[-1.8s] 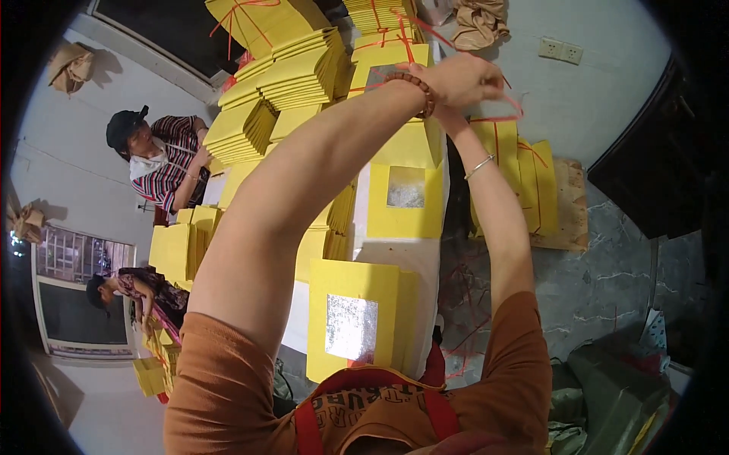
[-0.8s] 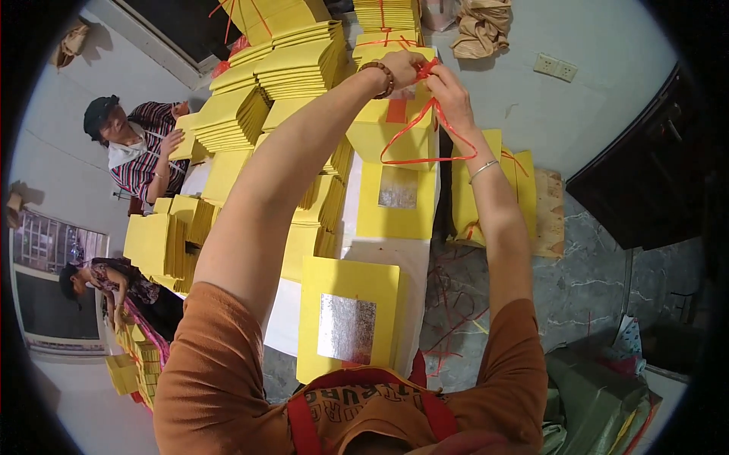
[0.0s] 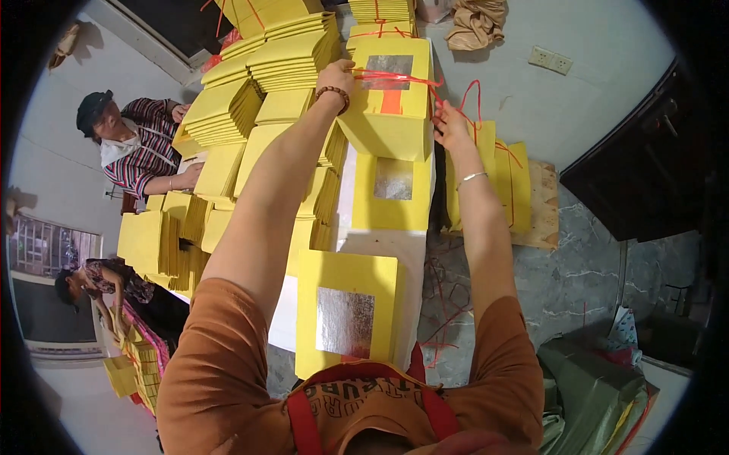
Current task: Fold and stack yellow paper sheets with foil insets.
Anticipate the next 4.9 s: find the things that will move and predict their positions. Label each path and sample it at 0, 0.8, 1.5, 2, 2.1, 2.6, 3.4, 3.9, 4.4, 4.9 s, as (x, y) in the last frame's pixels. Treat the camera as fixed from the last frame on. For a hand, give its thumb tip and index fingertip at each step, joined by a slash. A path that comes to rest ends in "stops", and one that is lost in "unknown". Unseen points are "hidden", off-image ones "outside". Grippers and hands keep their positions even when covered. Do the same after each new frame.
red plastic string: (416, 81) (394, 88) (394, 88) (394, 88) (394, 88) (394, 88) (394, 88) (394, 88) (394, 88) hidden
stack of yellow foil-inset sheets: (346, 318) (367, 303) (378, 302) (348, 327) (340, 331) (343, 330) (353, 326) (363, 314) stops
left hand: (348, 76)/(351, 63) (269, 261)/(293, 261) (331, 290)/(345, 270) (291, 309)/(320, 286) (285, 319)/(316, 293) (276, 311)/(302, 283) (366, 263)/(373, 240) (369, 242)/(371, 236) (286, 266)/(304, 245) (293, 307)/(318, 284)
right hand: (445, 99)/(434, 105) (460, 264)/(432, 246) (431, 317)/(417, 294) (430, 348)/(423, 310) (427, 362)/(420, 316) (422, 374)/(417, 324) (359, 378)/(397, 351) (365, 383)/(404, 342) (413, 368)/(440, 332) (417, 351)/(417, 312)

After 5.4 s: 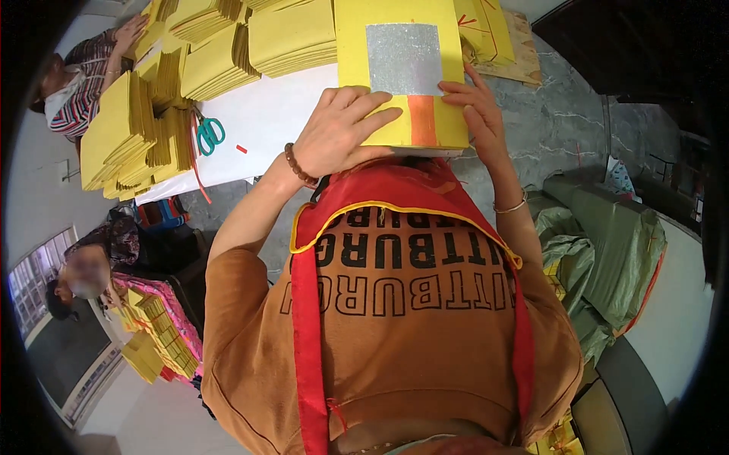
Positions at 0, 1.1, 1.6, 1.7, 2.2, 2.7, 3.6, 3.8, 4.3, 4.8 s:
yellow foil-inset paper packet: (403, 66) (402, 59) (404, 58) (403, 56) (404, 99) (404, 67) (403, 75) (403, 68) (403, 72) (294, 114)
left hand: (384, 148)/(396, 111) (376, 112)/(374, 115) (366, 140)/(385, 96) (361, 117)/(373, 80) (360, 130)/(369, 113) (363, 75)/(368, 72) (424, 116)/(436, 71) (422, 109)/(434, 65) (418, 109)/(432, 75) (303, 133)/(303, 107)
right hand: (461, 107)/(444, 98) (470, 97)/(446, 102) (443, 110)/(441, 92) (451, 102)/(449, 85) (439, 140)/(434, 123) (446, 90)/(450, 66) (441, 104)/(449, 80) (421, 142)/(428, 100) (485, 96)/(475, 67) (457, 101)/(442, 83)

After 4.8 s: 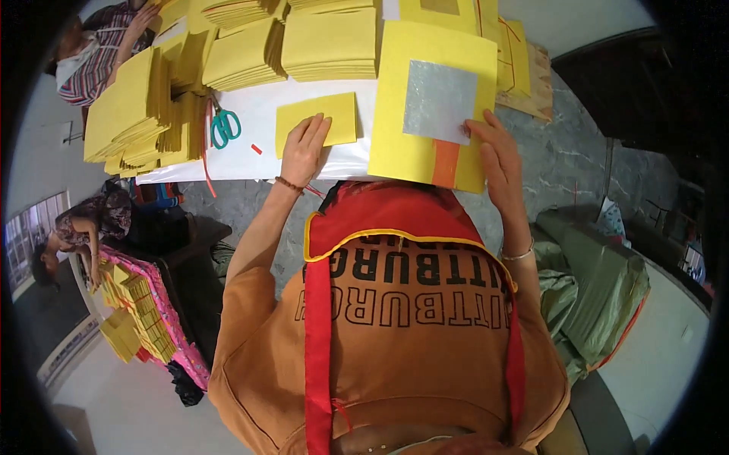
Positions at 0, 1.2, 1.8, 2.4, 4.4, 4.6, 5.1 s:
yellow foil-inset paper packet: (437, 104) (437, 101) (437, 97) (438, 126) (371, 80) (318, 120) (320, 123)
left hand: (322, 144)/(327, 118) (422, 161)/(420, 156) (411, 150)/(413, 141) (389, 146)/(398, 135) (356, 112)/(372, 74) (318, 139)/(326, 112) (339, 154)/(333, 122)
right hand: (482, 146)/(471, 125) (485, 141)/(466, 139) (469, 151)/(463, 138) (472, 173)/(469, 158) (484, 166)/(495, 130) (465, 166)/(467, 139) (469, 160)/(467, 141)

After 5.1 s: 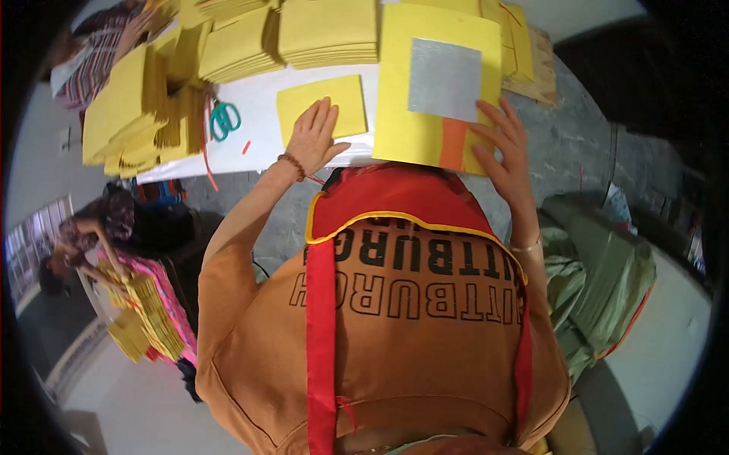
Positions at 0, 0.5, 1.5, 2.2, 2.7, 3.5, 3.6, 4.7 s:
yellow foil-inset paper packet: (442, 83) (441, 83) (444, 80) (444, 80) (445, 81) (443, 111) (442, 115) (439, 81)
left hand: (342, 140)/(335, 109) (421, 165)/(441, 136) (425, 146)/(425, 141) (424, 142)/(422, 140) (423, 141)/(420, 140) (381, 122)/(408, 110) (380, 127)/(407, 117) (397, 82)/(394, 77)
right hand: (476, 142)/(473, 123) (483, 140)/(476, 121) (498, 137)/(477, 124) (504, 139)/(480, 123) (508, 141)/(480, 122) (476, 145)/(479, 129) (474, 150)/(475, 134) (476, 102)/(483, 83)

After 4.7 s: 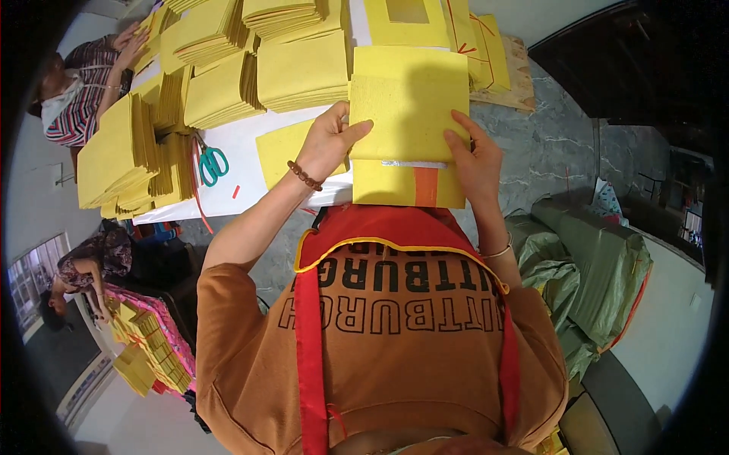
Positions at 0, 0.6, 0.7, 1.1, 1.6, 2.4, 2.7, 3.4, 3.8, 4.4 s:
yellow foil-inset paper packet: (409, 121) (406, 122) (407, 121) (406, 122) (308, 131) (304, 152) (301, 158) stops
left hand: (369, 125)/(367, 119) (416, 149)/(422, 108) (416, 149)/(422, 107) (412, 164)/(423, 122) (302, 152)/(307, 119) (328, 173)/(314, 144) (335, 150)/(337, 131) (407, 187)/(405, 182) (401, 179)/(400, 176) (400, 173)/(398, 175)
right hand: (447, 134)/(453, 114) (443, 141)/(451, 120) (440, 154)/(454, 126) (424, 184)/(432, 142) (508, 152)/(495, 122) (475, 157)/(470, 139) (450, 170)/(448, 157) (453, 163)/(446, 157) (467, 161)/(447, 158) (467, 172)/(448, 159)

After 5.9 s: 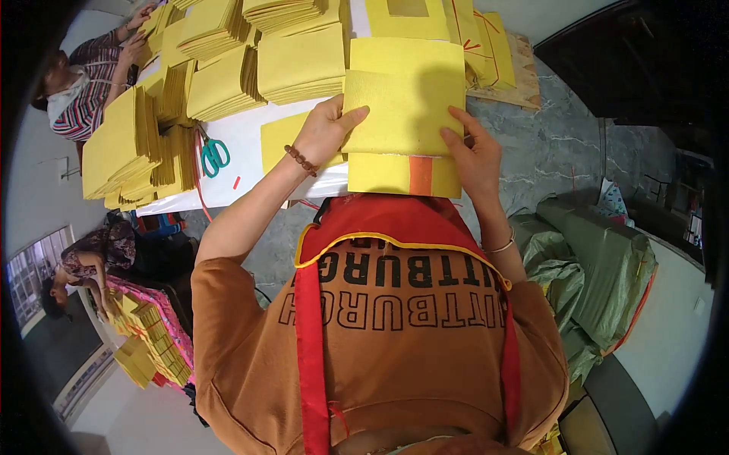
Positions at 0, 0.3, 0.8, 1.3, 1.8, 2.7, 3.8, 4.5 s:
yellow foil-inset paper packet: (404, 114) (408, 112) (403, 116) (403, 113) (295, 141) (301, 143) stops
left hand: (368, 108)/(368, 110) (364, 108)/(355, 79) (416, 171)/(425, 120) (402, 140)/(425, 110) (297, 156)/(305, 130) (390, 176)/(397, 152) (397, 174)/(404, 168) (397, 170)/(398, 167)
right hand: (444, 132)/(450, 110) (444, 128)/(450, 110) (426, 173)/(437, 137) (464, 168)/(469, 131) (454, 169)/(451, 144) (447, 162)/(444, 150) (454, 151)/(443, 145) (451, 174)/(445, 148)

